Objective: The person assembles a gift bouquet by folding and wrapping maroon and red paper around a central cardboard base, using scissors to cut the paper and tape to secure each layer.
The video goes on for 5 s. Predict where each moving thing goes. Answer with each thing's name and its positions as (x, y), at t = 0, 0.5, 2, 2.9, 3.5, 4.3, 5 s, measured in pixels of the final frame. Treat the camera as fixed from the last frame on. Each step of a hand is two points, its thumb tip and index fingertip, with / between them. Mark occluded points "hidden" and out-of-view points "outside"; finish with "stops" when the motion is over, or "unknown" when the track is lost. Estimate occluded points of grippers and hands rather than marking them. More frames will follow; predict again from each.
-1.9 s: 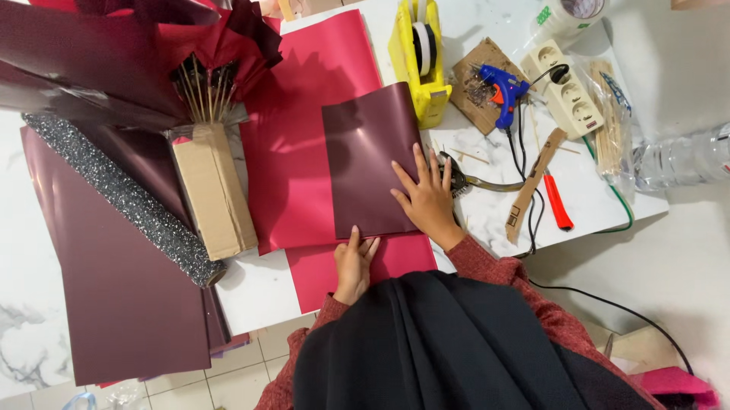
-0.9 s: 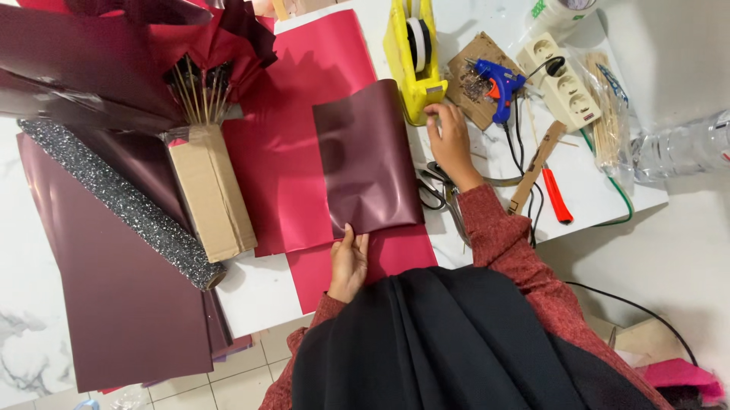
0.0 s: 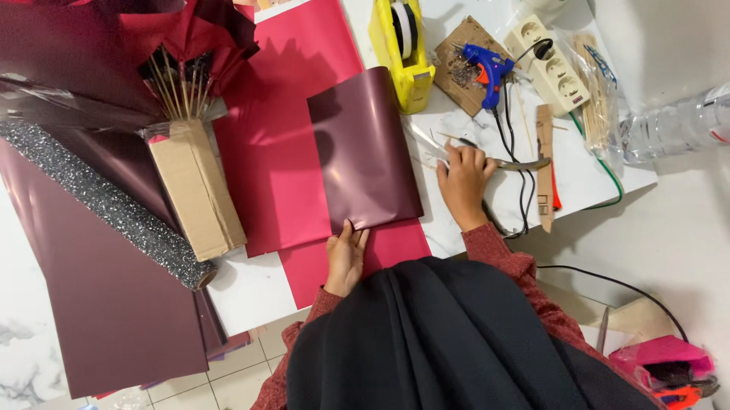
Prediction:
maroon and red wrapping paper sheet: (340, 162) (333, 167) (335, 170) (335, 169) (335, 168) (305, 139) (296, 128)
black-handled scissors: (447, 154) (456, 167) (456, 167) (456, 167) (456, 167) (458, 165) (431, 191)
left hand: (346, 220)/(347, 228) (348, 222)/(351, 230) (345, 221)/(351, 227) (345, 219)/(356, 226) (347, 216)/(360, 225) (331, 186)/(342, 190) (322, 170)/(328, 173)
right hand: (441, 165)/(447, 148) (377, 181)/(373, 153) (372, 186)/(369, 155) (373, 184)/(370, 154) (373, 183)/(371, 153) (463, 180)/(475, 161) (435, 197)/(435, 209)

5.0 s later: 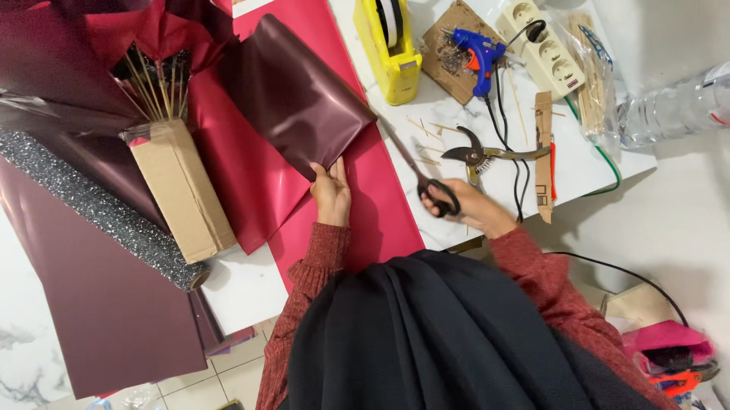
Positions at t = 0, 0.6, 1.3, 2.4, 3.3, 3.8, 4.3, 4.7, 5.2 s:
maroon and red wrapping paper sheet: (285, 120) (285, 122) (297, 120) (313, 144) (281, 173) (281, 155) (247, 125) (329, 153) (363, 147)
cut maroon paper piece: hidden hidden hidden hidden (355, 148) (345, 139) (303, 101) stops
black-handled scissors: (422, 180) (404, 169) (415, 182) (413, 161) (410, 156) (417, 161) stops
left hand: (313, 161)/(321, 164) (315, 171)/(323, 170) (323, 179)/(336, 182) (334, 204)/(349, 213) (306, 211)/(322, 199) (283, 197)/(303, 183) (221, 208)/(234, 175) (317, 217)/(337, 203) (342, 203)/(352, 186)
right hand: (427, 186)/(427, 198) (439, 155)/(389, 192) (438, 174)/(407, 203) (422, 133)/(375, 159) (421, 179)/(435, 156) (358, 191)/(348, 162) (363, 192)/(351, 198) (372, 214)/(359, 198) (423, 153)/(430, 145)

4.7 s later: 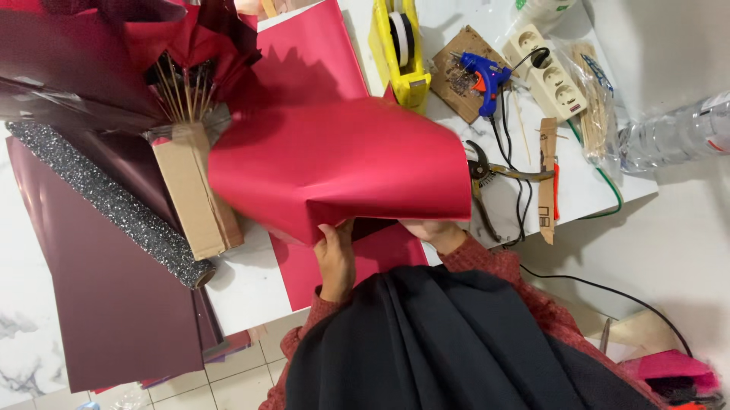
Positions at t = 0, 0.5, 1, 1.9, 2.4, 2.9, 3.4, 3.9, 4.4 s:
maroon and red wrapping paper sheet: (340, 163) (372, 159) (381, 164) (345, 152) (354, 167) (356, 169) (360, 167) (358, 165) (350, 158)
left hand: (324, 224)/(345, 212) (350, 212)/(360, 196) (332, 241)/(320, 219) (308, 211)/(318, 197) (340, 204)/(310, 178) (331, 204)/(318, 183) (329, 202)/(317, 179) (336, 194)/(344, 201) (323, 202)/(324, 219)
right hand: (378, 224)/(367, 207) (430, 167)/(437, 160) (441, 168)/(455, 160) (383, 198)/(352, 190) (369, 191)/(362, 168) (373, 186)/(366, 162) (370, 187)/(366, 160) (370, 188)/(367, 161) (403, 171)/(404, 155)

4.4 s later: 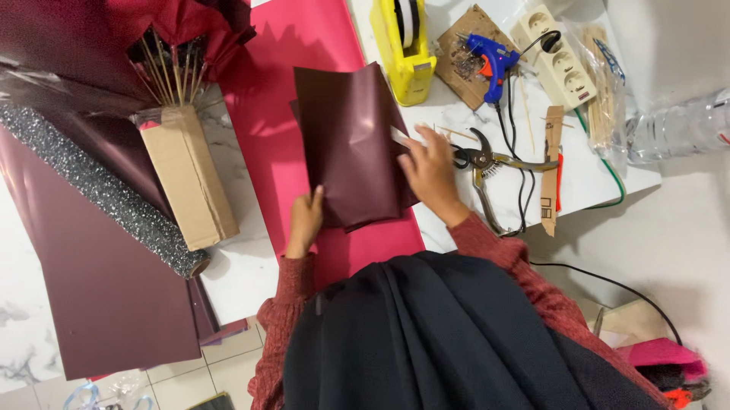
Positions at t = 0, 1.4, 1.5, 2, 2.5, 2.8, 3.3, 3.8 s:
maroon and red wrapping paper sheet: (348, 142) (306, 90) (305, 89) (320, 94) (334, 100) (344, 108) (357, 122) (324, 150)
black-handled scissors: (424, 150) (415, 174) (417, 177) (419, 175) (421, 179) (426, 175) (432, 165) (432, 147)
left hand: (320, 188)/(320, 205) (300, 151)/(312, 164) (295, 150)/(307, 164) (307, 159)/(316, 176) (319, 166)/(325, 185) (325, 171)/(331, 190) (335, 181)/(338, 204) (302, 195)/(303, 214)
right hand: (403, 158)/(404, 142) (453, 175)/(405, 204) (449, 178)/(415, 208) (443, 175)/(406, 200) (445, 176)/(406, 196) (438, 167)/(401, 185) (447, 158)/(398, 160) (416, 148)/(419, 151)

